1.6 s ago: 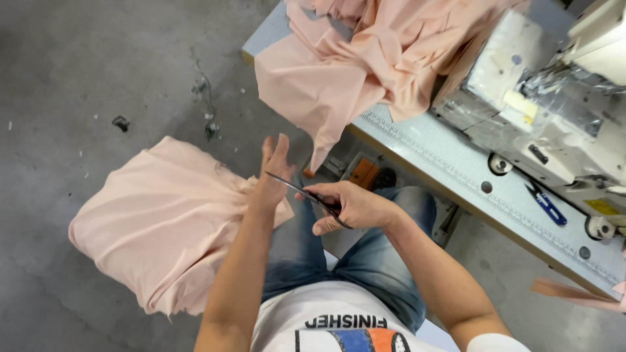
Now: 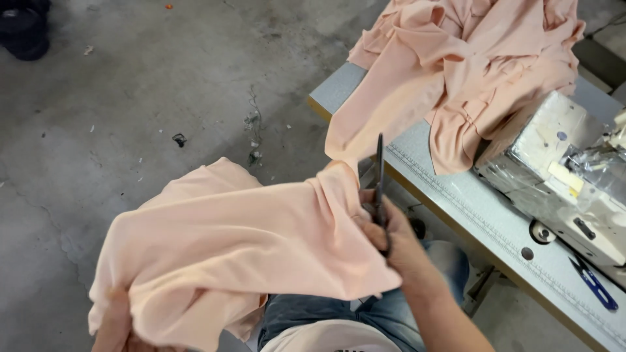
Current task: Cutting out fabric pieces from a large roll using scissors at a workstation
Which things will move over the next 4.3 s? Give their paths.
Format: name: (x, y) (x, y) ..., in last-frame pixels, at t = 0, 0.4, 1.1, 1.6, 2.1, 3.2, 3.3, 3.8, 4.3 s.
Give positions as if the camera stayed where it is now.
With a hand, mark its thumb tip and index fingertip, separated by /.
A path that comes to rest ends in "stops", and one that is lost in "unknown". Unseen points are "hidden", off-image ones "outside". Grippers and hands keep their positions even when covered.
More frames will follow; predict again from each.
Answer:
black-handled metal scissors: (379, 191) (375, 72) (352, 107) (312, 202) (332, 212) (331, 234) (333, 236) (413, 147) (385, 131)
peach fabric piece: (240, 244) (239, 189) (75, 239) (222, 237) (213, 243) (204, 233) (204, 233) (204, 233) hidden
peach fabric piece: (391, 98) (391, 98) (391, 98) (391, 98) (391, 98) (391, 98) (391, 98) (336, 147) (247, 205)
left hand: (116, 285)/(145, 258) (118, 291)/(128, 260) outside (180, 321)/(150, 335) (314, 218)/(314, 214) (305, 207)/(299, 196) (321, 176)/(305, 180) (299, 198)/(306, 194) (113, 176)/(124, 170)
right hand: (357, 217)/(359, 197) (344, 94)/(340, 82) (311, 140)/(311, 136) (320, 222)/(312, 219) (330, 238)/(326, 216) (329, 262)/(316, 228) (333, 265)/(319, 231) (399, 172)/(405, 125) (375, 154)/(377, 150)

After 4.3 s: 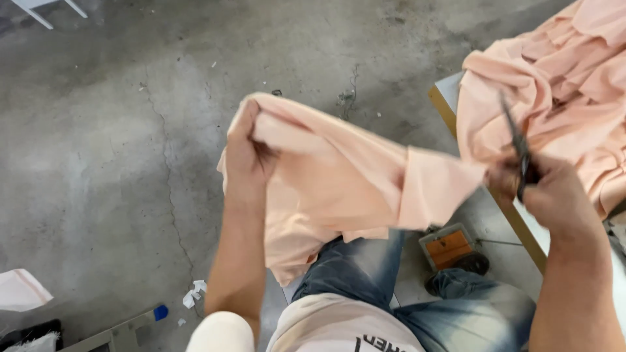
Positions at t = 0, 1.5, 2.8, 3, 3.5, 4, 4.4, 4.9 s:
black-handled metal scissors: (520, 152) (393, 199) (393, 191) (400, 187) (412, 238) (397, 216) (419, 199) (485, 125)
peach fabric piece: (352, 171) (320, 181) (316, 172) (321, 165) (326, 168) (329, 166) (336, 168) (336, 168)
left hand: (254, 105)/(261, 103) (323, 156)/(321, 152) (239, 259)/(239, 229) (311, 205)/(319, 186) (382, 206)/(382, 206) (375, 209)/(375, 209) (432, 185)/(404, 146) (396, 170)/(403, 171)
right hand: (496, 171)/(500, 168) (388, 220)/(392, 218) (394, 205)/(395, 199) (394, 205)/(397, 199) (409, 257)/(399, 230) (388, 236)/(382, 209) (404, 219)/(402, 190) (476, 153)/(485, 121)

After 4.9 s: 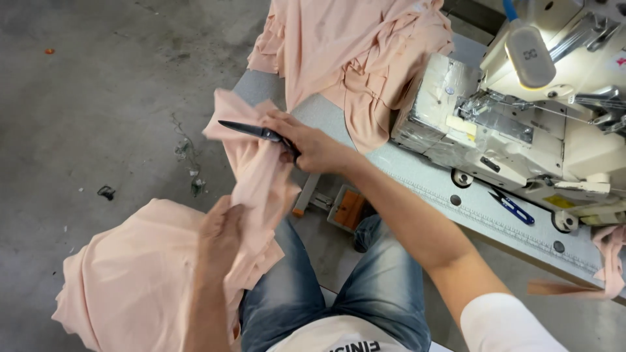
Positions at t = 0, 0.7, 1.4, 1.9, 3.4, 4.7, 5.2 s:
black-handled metal scissors: (267, 134) (264, 129) (259, 210) (308, 231) (332, 115) (334, 133) (334, 132)
peach fabric piece: (256, 171) (32, 258) (115, 336) (114, 328) (93, 331) stops
peach fabric piece: hidden (261, 146) (261, 146) (261, 146) (275, 133) (259, 202) (244, 202)
left hand: (240, 206)/(246, 202) outside (232, 261)/(213, 229) (259, 227)/(265, 229) (258, 171)/(269, 179) (186, 221)/(182, 214) (135, 227)/(118, 223)
right hand: (278, 159)/(264, 131) (242, 160)/(245, 157) (272, 227)/(260, 218) (311, 252)/(299, 230) (319, 140)/(321, 122) (328, 157)/(325, 155) (324, 151)/(323, 151)

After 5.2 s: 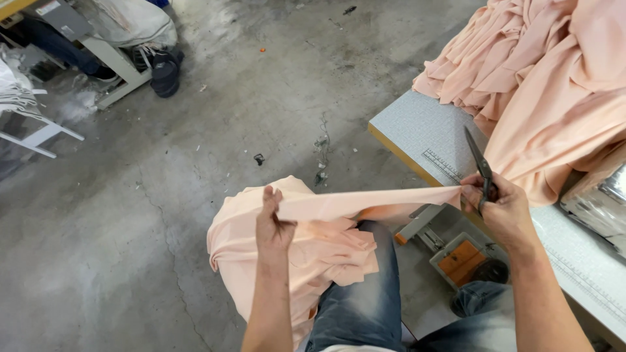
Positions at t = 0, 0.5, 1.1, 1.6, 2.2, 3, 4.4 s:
black-handled metal scissors: (483, 170) (403, 200) (375, 224) (371, 229) (408, 275) (378, 250) (492, 141)
peach fabric piece: (367, 205) (238, 204) (280, 245) (273, 240) (270, 245) (276, 231) hidden
peach fabric piece: hidden (432, 156) (432, 156) (432, 156) (432, 156) (432, 156) (313, 171)
left hand: (280, 192)/(269, 185) (131, 240)/(115, 234) (231, 322)/(231, 313) (318, 240)/(314, 221) (370, 242)/(359, 251) (364, 244)/(364, 246) (238, 149)/(240, 149)
right hand: (463, 186)/(462, 185) (387, 203)/(384, 200) (377, 238)/(371, 231) (384, 253)/(375, 244) (402, 295)/(393, 267) (372, 275)/(368, 250) (473, 168)/(474, 167)

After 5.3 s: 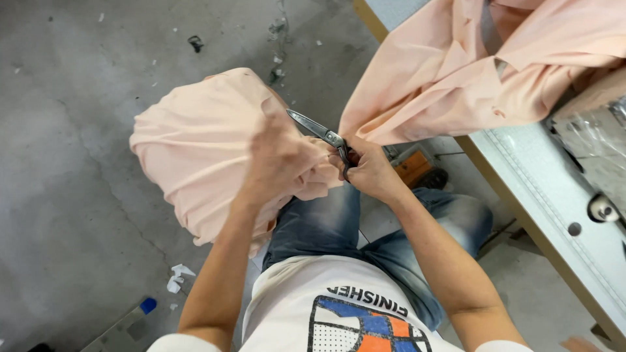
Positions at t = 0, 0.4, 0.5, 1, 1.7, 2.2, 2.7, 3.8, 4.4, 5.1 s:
black-handled metal scissors: (333, 139) (363, 183) (347, 177) (372, 162) (507, 84) (401, 91) (338, 143) (365, 177) (461, 72) (342, 122)
peach fabric piece: (210, 147) (214, 149) (218, 148) (227, 156) (227, 156) hidden hidden hidden hidden hidden
peach fabric piece: (421, 83) (421, 83) (421, 83) (421, 83) (313, 95) (185, 126) (232, 145) (268, 148) (268, 148) hidden
peach fabric piece: hidden hidden hidden hidden hidden (436, 71) (436, 71) (436, 71) (349, 115) (204, 117)
left hand: (284, 149)/(265, 130) (326, 158)/(323, 163) (326, 161)/(323, 165) (355, 95)/(328, 106) (214, 66)/(224, 66) (39, 178)/(35, 148) (234, 159)/(208, 145) (351, 128)/(336, 110) (288, 121)/(302, 108) (127, 183)/(100, 177)
right hand: (328, 158)/(332, 154) (358, 210)/(349, 178) (339, 201)/(330, 171) (359, 196)/(353, 159) (495, 116)/(484, 108) (388, 104)/(376, 104) (341, 160)/(338, 147) (354, 209)/(348, 170) (441, 114)/(451, 78) (350, 143)/(337, 136)

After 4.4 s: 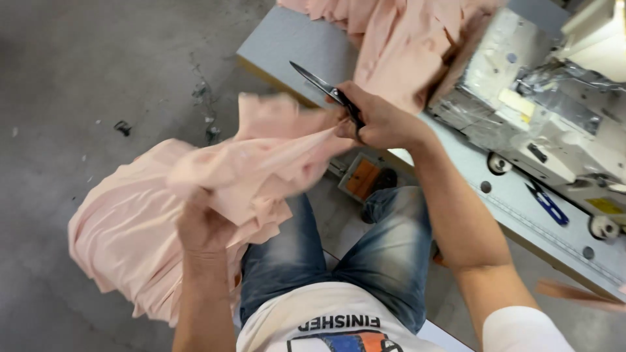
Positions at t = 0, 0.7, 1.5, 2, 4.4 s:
black-handled metal scissors: (335, 95) (254, 165) (309, 214) (277, 203) (250, 117)
peach fabric piece: (259, 156) (118, 204) (153, 219) (148, 225) (164, 273)
peach fabric piece: hidden (301, 116) (301, 116) (301, 116) (40, 209)
left hand: (205, 180)/(216, 163) (58, 295)/(24, 299) (267, 197)/(265, 198) (263, 203)/(264, 203) unknown
right hand: (335, 132)/(330, 101) (269, 180)/(253, 179) (307, 241)/(295, 208) (275, 232)/(267, 202) (265, 147)/(256, 145)

